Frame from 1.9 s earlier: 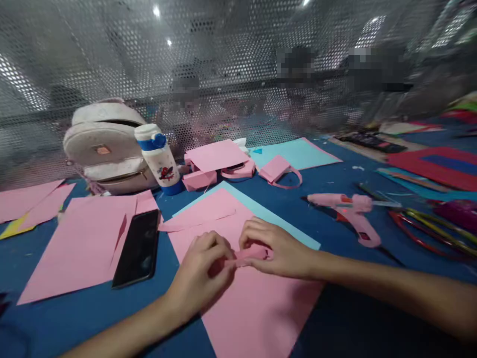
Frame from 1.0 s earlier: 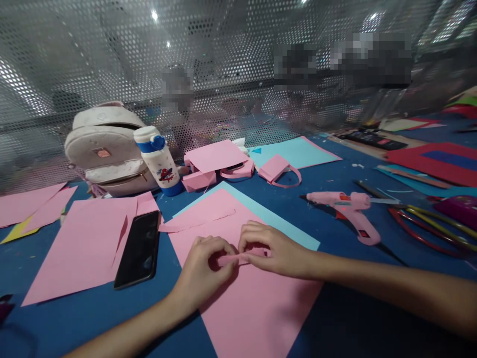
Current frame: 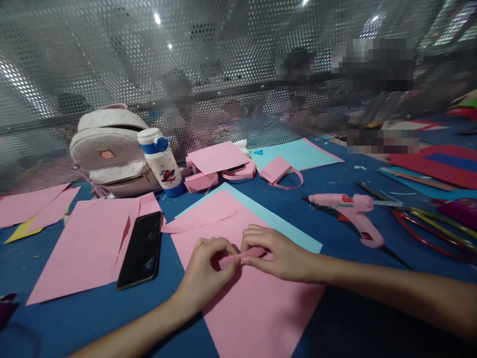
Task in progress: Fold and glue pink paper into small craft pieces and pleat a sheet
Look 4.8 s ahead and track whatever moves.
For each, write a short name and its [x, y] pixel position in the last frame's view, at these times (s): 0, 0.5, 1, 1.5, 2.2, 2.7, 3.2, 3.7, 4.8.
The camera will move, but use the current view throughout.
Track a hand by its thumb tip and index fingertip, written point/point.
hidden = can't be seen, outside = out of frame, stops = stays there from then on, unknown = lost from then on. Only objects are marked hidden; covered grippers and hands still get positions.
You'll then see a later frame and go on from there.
short folded pink paper strip: [241, 258] [240, 257] [240, 256] [238, 251] [238, 256] [237, 260] [237, 255] [238, 254] [221, 234]
left hand: [236, 257]/[238, 266] [235, 256]/[238, 262] [234, 248]/[234, 267] [236, 246]/[236, 240] [241, 258]/[243, 252] [242, 258]/[239, 264] [238, 255]/[234, 263] [236, 255]/[232, 263] [222, 233]/[217, 244]
right hand: [240, 259]/[252, 261] [243, 250]/[249, 253] [240, 246]/[253, 254] [241, 244]/[257, 254] [239, 260]/[247, 259] [243, 259]/[250, 265] [245, 243]/[250, 251] [248, 232]/[254, 243] [245, 246]/[252, 246]

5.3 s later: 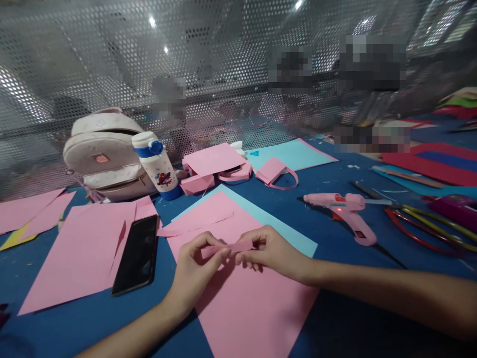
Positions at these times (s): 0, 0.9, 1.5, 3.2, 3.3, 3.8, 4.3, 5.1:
short folded pink paper strip: [229, 249] [213, 233] [214, 234] [211, 239] [210, 242] [224, 255] stops
left hand: [230, 246]/[227, 256] [214, 233]/[211, 245] [215, 233]/[212, 244] [215, 239]/[210, 247] [216, 240]/[211, 248] [229, 250]/[224, 269] [231, 253]/[237, 281] [226, 251]/[226, 279]
right hand: [233, 259]/[234, 260] [242, 248]/[237, 250] [251, 319]/[216, 279] outside outside [229, 256]/[237, 258] [231, 261]/[244, 283] [230, 258]/[249, 279]

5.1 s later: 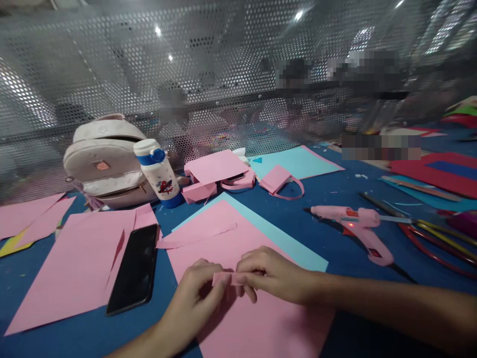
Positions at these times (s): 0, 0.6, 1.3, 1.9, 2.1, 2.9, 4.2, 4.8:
short folded pink paper strip: [230, 278] [228, 262] [229, 251] [249, 235] [244, 231] [242, 205] stops
long pink paper strip: [197, 235] [197, 235] [197, 235] [197, 235] [197, 230] [228, 271] [250, 322] [256, 321]
left hand: [229, 270]/[229, 301] [217, 256]/[217, 291] [217, 254]/[217, 285] [162, 237]/[161, 242] [161, 240]/[163, 247] [227, 260]/[222, 261] [233, 263]/[233, 264] [232, 261]/[230, 270]
right hand: [233, 278]/[254, 302] [234, 257]/[246, 268] [241, 241]/[254, 248] [252, 212]/[260, 227] [254, 210]/[257, 213] [230, 272]/[235, 283] [230, 272]/[233, 298] [228, 274]/[241, 309]

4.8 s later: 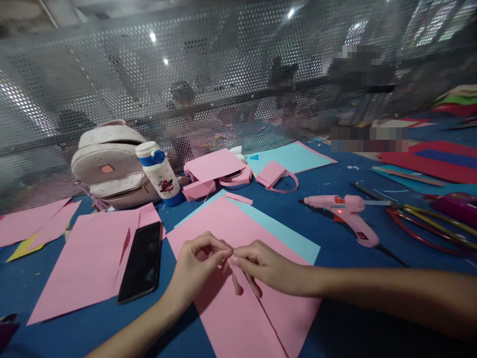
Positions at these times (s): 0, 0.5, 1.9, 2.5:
long pink paper strip: [253, 298] [231, 255] [209, 239] [211, 239]
left hand: [230, 248]/[229, 256] [198, 220]/[196, 224] [183, 212]/[180, 215] [186, 215]/[186, 218]
right hand: [227, 258]/[240, 290] [234, 254]/[218, 249] [232, 270]/[228, 266] [234, 264]/[230, 263]

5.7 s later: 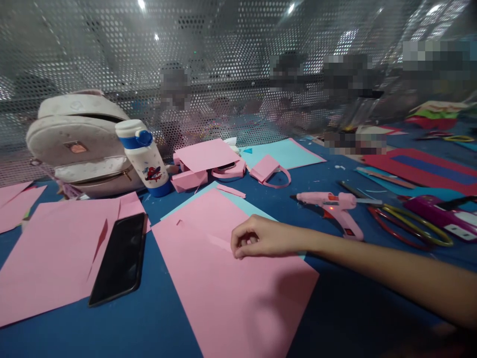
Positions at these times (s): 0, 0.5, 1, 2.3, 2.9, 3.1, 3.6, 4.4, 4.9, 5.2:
long pink paper strip: [213, 238] [215, 239] [216, 243] [212, 239] [212, 239] [206, 237] [211, 232] [249, 253] [246, 247] [250, 246]
right hand: [238, 256]/[238, 259] [236, 257]/[233, 263] [239, 269]/[240, 275] [236, 251]/[235, 252] [232, 242]/[229, 245] [234, 241]/[229, 245] [237, 238]/[231, 242] [239, 210]/[231, 214] [236, 214]/[233, 216] [235, 214]/[232, 220]

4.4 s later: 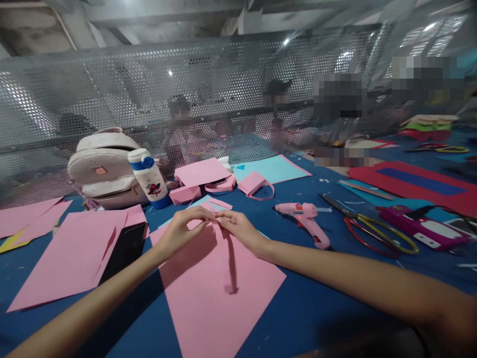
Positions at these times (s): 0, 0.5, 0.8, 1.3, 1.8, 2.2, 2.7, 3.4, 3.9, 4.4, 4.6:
long pink paper strip: [224, 254] [224, 250] [228, 250] [229, 251] [242, 242] [241, 250] [239, 249] [212, 217] stops
folded pink paper pouch: [186, 195] [186, 195] [188, 193] [190, 198] [185, 228] [201, 244] [204, 244] [203, 242] stops
left hand: [210, 220]/[217, 222] [191, 202]/[199, 189] [181, 198]/[183, 189] [178, 197]/[184, 195] [182, 202]/[179, 212] [204, 217]/[199, 220] [206, 214]/[201, 217] [197, 208]/[197, 208] [191, 205]/[192, 207] [194, 208]/[197, 210] [196, 210]/[198, 211]
right hand: [215, 216]/[211, 220] [213, 219]/[214, 223] [213, 220]/[213, 226] [211, 223]/[215, 231] [222, 207]/[224, 221] [213, 219]/[220, 227] [216, 218]/[212, 216] [217, 219]/[228, 231] stops

